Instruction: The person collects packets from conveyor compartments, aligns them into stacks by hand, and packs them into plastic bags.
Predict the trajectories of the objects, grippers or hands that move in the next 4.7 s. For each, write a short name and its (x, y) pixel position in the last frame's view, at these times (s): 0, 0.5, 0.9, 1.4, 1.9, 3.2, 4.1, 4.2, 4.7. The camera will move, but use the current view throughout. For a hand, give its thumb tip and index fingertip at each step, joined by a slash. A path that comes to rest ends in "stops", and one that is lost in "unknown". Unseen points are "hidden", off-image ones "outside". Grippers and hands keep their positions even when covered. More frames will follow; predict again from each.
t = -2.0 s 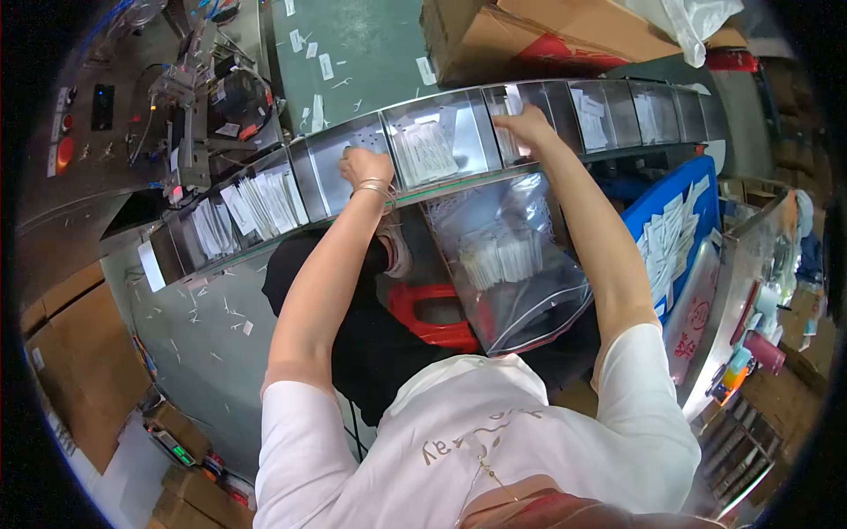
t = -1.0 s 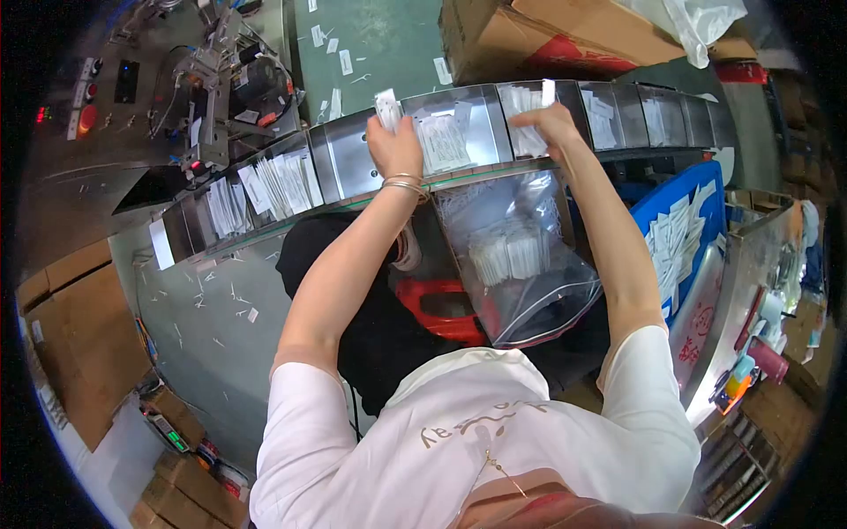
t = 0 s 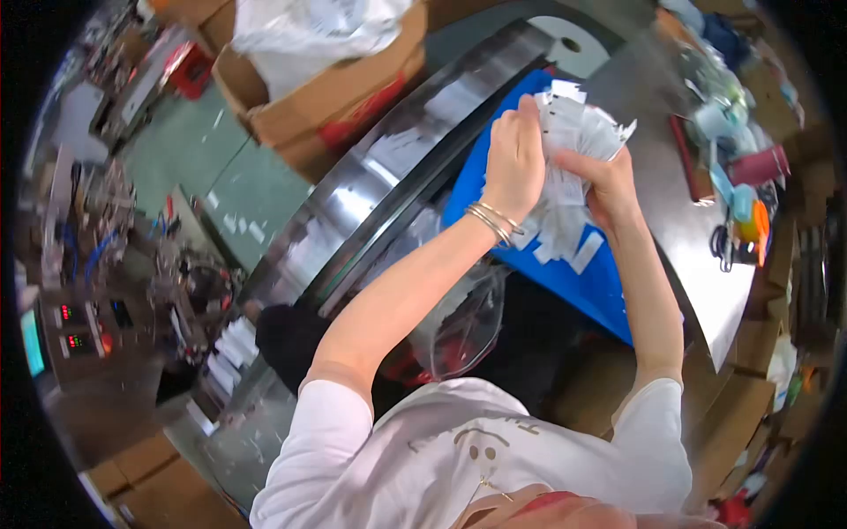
stack of white packets: (578, 139) (684, 136) (677, 134) (689, 136) (683, 134) (670, 144) (424, 301) (418, 299) (338, 279)
left hand: (530, 102)/(547, 138) (673, 90)/(665, 106) (666, 86)/(663, 103) (676, 82)/(678, 106) (680, 101)/(664, 94) (650, 105)/(652, 113) (329, 237)/(342, 245) (297, 229)/(311, 232) (272, 221)/(282, 220)
right hand: (558, 157)/(568, 113) (652, 160)/(693, 114) (647, 158)/(686, 111) (655, 150)/(684, 113) (648, 151)/(685, 113) (633, 152)/(662, 112) (412, 319)/(420, 291) (408, 317)/(421, 284) (416, 197)/(410, 182)

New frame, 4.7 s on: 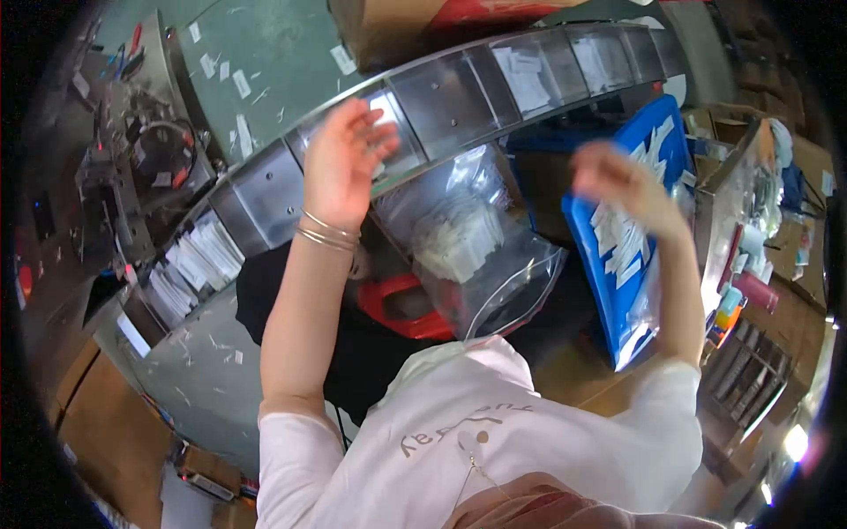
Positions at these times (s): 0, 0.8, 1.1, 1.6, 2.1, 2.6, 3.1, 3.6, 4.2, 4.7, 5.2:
stack of white packets: (598, 62) (591, 56) (583, 59) (626, 51) (629, 55) (629, 51) (629, 50) (631, 47) (633, 47) (657, 46) (671, 208)
left hand: (349, 103)/(361, 106) (418, 103)/(428, 110) (417, 101)/(429, 108) (481, 96)/(490, 108) (472, 104)/(482, 115) (473, 105)/(482, 117) (472, 108)/(479, 118) (473, 108)/(480, 118) (476, 107)/(483, 118) (484, 109)/(490, 119) (634, 159)/(633, 157)
right hand: (592, 191)/(582, 162) (591, 71)/(609, 49) (580, 70)/(585, 60) (618, 57)/(616, 57) (615, 39)/(608, 51) (614, 50)/(611, 49) (615, 55)/(613, 54) (617, 51)/(613, 49) (614, 57)/(616, 44) (636, 53)/(644, 46) (625, 220)/(646, 170)

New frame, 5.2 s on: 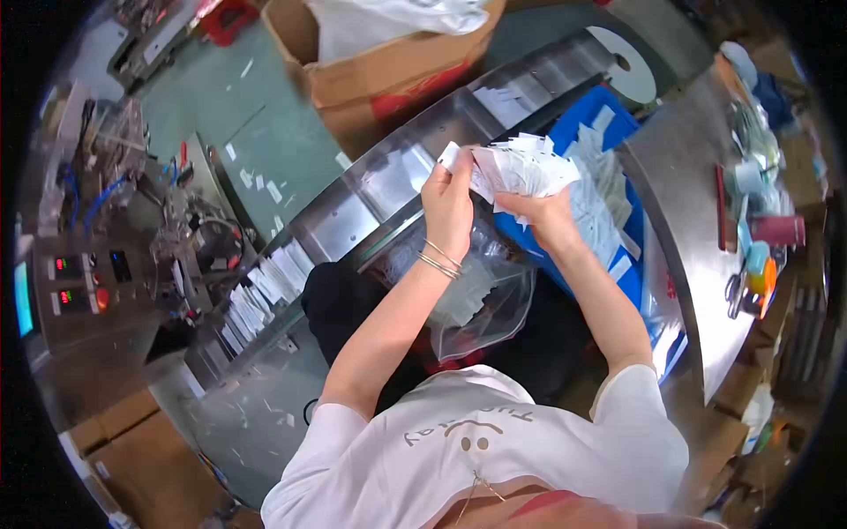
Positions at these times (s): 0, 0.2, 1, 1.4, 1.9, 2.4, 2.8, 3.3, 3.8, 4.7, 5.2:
stack of white packets: (523, 169) (652, 177) (750, 200) (750, 203) (753, 212) (584, 281) (494, 317) (464, 284) (431, 250) hidden hidden
left hand: (465, 151)/(481, 150) (602, 128)/(617, 138) (737, 150)/(730, 159) (740, 160)/(734, 177) (741, 172)/(737, 188) (553, 235)/(554, 232) (400, 240)/(407, 250) (394, 209)/(406, 217) (412, 203)/(424, 210) (423, 196)/(433, 206) (419, 198)/(428, 206)
right hand: (500, 201)/(510, 155) (609, 203)/(623, 154) (714, 208)/(746, 171) (713, 199)/(737, 170) (705, 203)/(733, 174) (562, 298)/(571, 243) (484, 326)/(489, 299) (457, 294)/(481, 254) (501, 157)/(499, 153) (487, 88)/(506, 105) (470, 109)/(476, 99)

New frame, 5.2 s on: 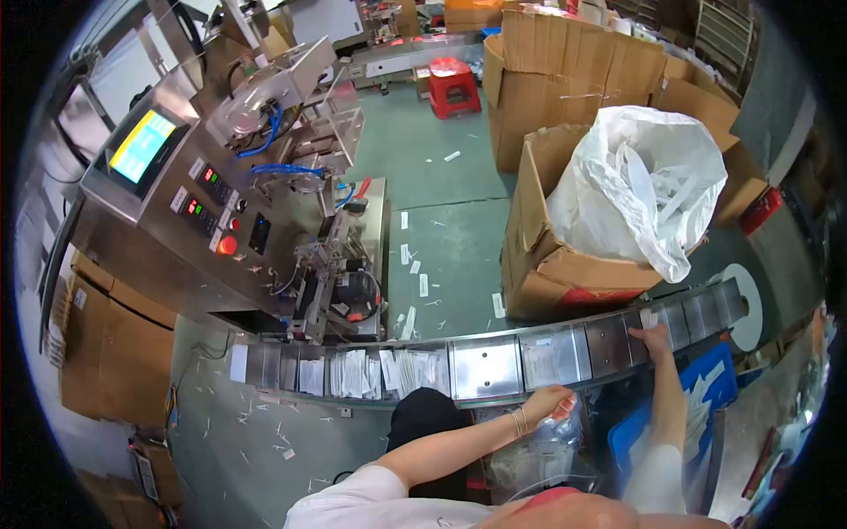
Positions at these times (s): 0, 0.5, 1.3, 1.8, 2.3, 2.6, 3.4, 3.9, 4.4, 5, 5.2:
stack of white packets: (650, 324) (524, 398) (439, 453) (577, 499) (542, 474) (538, 471) hidden hidden hidden hidden hidden
stack of white packets: (544, 361) (544, 361) (544, 361) (544, 361) (544, 361) (544, 361) (545, 345) (539, 349) (458, 402) (416, 467) (415, 465)
left hand: (571, 391)/(571, 399) (475, 390)/(501, 382) (449, 459)/(451, 438) (446, 421)/(437, 408) (438, 418)/(432, 409) (428, 413)/(423, 405) (386, 416)/(382, 410) (390, 418)/(385, 413) (381, 414)/(401, 409) (398, 461)/(413, 447) (404, 454)/(417, 440)
right hand: (631, 328)/(638, 321) (494, 411)/(510, 387) (422, 452)/(436, 435) (552, 508)/(571, 490) (518, 481)/(537, 469) (561, 461)/(564, 455) (523, 338)/(534, 346) (519, 352)/(527, 349) (432, 426)/(445, 400) (397, 479)/(402, 457) (399, 481)/(402, 460)

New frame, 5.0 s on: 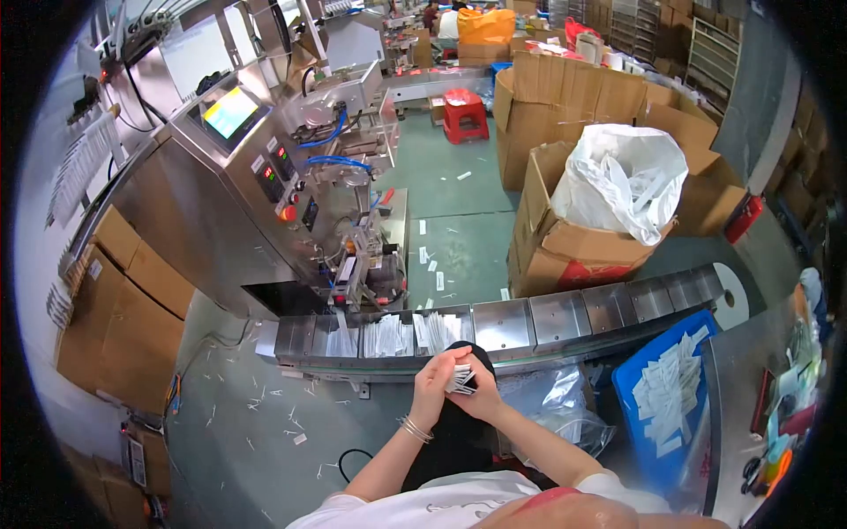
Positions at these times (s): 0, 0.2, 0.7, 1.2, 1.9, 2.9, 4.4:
stack of white packets: (461, 377) (459, 379) (462, 378) (469, 374) (489, 381) (558, 439) hidden
left hand: (451, 360)/(462, 351) (453, 359)/(463, 351) (451, 362)/(465, 352) (457, 361)/(470, 349) (464, 353)/(482, 347) (474, 360)/(473, 349) (406, 368)/(400, 358)
right hand: (443, 393)/(451, 365) (444, 396)/(452, 366) (445, 389)/(450, 367) (450, 384)/(464, 361) (474, 392)/(490, 370) (548, 442)/(563, 431) (419, 334)/(450, 323)

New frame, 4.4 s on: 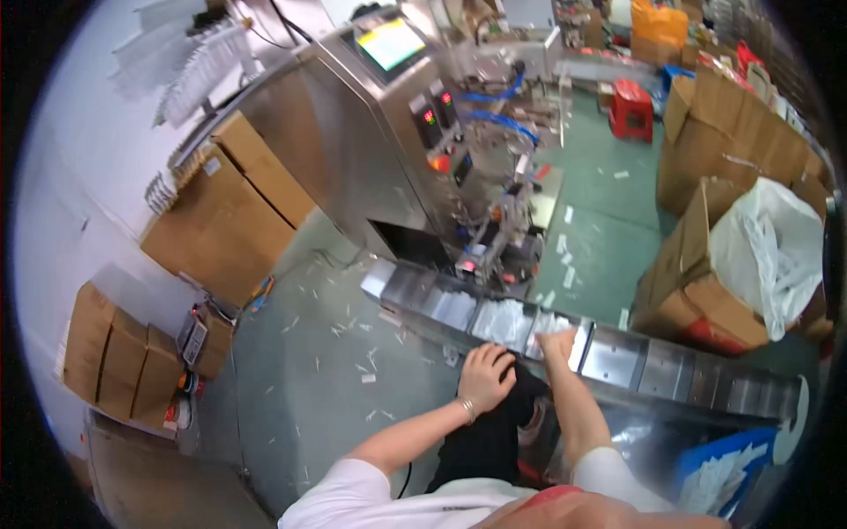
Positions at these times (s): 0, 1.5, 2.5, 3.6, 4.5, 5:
thick stack of white packets: (552, 332) (590, 333) hidden hidden hidden (726, 504)
left hand: (513, 370)/(511, 358) (582, 318)/(580, 320) unknown
right hand: (536, 333)/(568, 332) (580, 340)/(600, 321) unknown

